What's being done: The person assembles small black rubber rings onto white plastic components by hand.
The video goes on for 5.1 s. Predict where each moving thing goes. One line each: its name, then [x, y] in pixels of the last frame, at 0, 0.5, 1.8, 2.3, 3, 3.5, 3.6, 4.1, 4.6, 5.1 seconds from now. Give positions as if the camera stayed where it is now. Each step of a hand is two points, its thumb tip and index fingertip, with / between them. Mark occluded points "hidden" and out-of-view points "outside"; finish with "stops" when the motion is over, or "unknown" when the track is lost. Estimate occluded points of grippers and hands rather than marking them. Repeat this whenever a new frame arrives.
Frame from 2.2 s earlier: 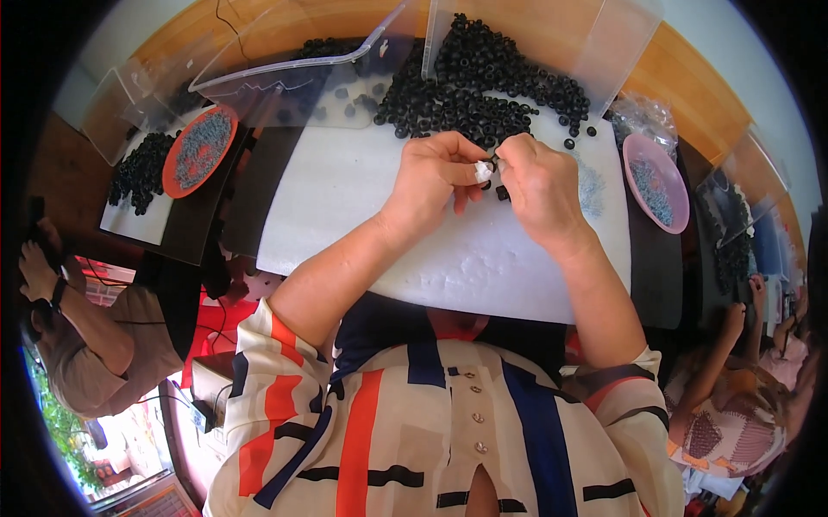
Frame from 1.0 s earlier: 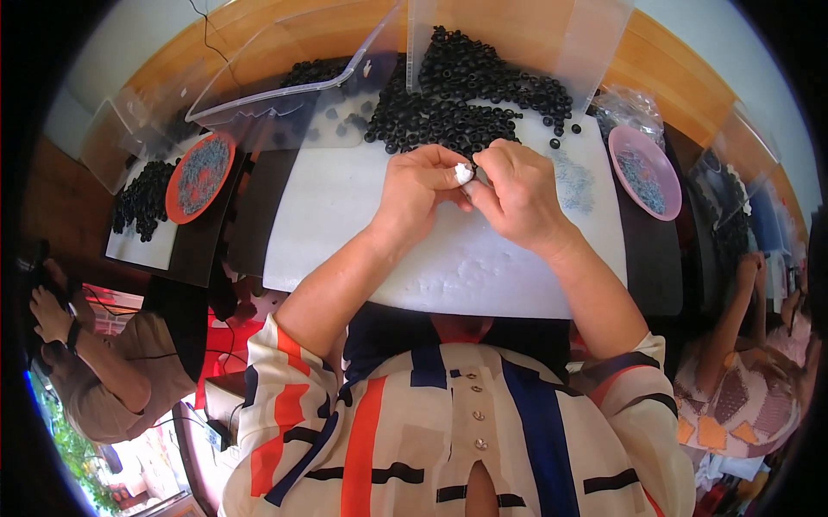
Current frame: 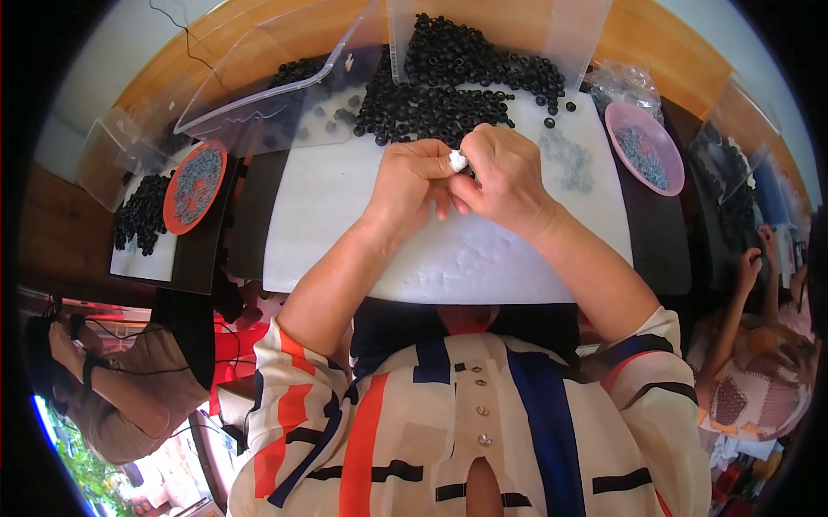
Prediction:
small black rubber ring: [467, 165] [470, 170] hidden hidden hidden [481, 148] [478, 149] [474, 149] [467, 149] [465, 145]
left hand: [460, 157]/[460, 171] [463, 164]/[466, 176] [563, 322]/[580, 314] unknown
right hand: [460, 172]/[477, 165] [460, 174]/[479, 167] [465, 156]/[503, 145] [457, 167]/[495, 151] [468, 160]/[500, 144] [479, 161]/[501, 146] [478, 162]/[501, 150] [475, 157]/[493, 150] [476, 141]/[477, 144] [476, 136]/[467, 133]

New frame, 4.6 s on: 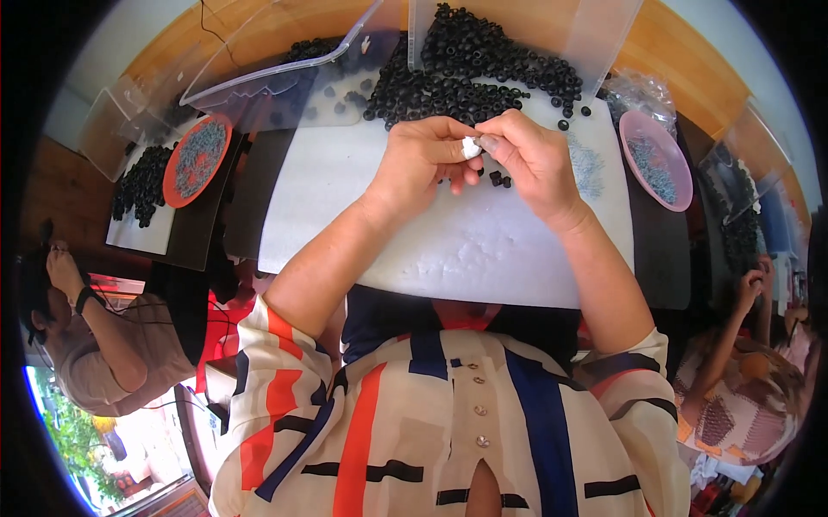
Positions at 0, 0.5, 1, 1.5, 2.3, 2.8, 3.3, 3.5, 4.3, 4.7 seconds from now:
right hand: [488, 136]/[489, 138] [488, 130]/[480, 126] [490, 123]/[489, 118] [487, 125]/[485, 125] [482, 131]/[484, 133] [493, 135]/[492, 129] [491, 133]/[485, 130] stops

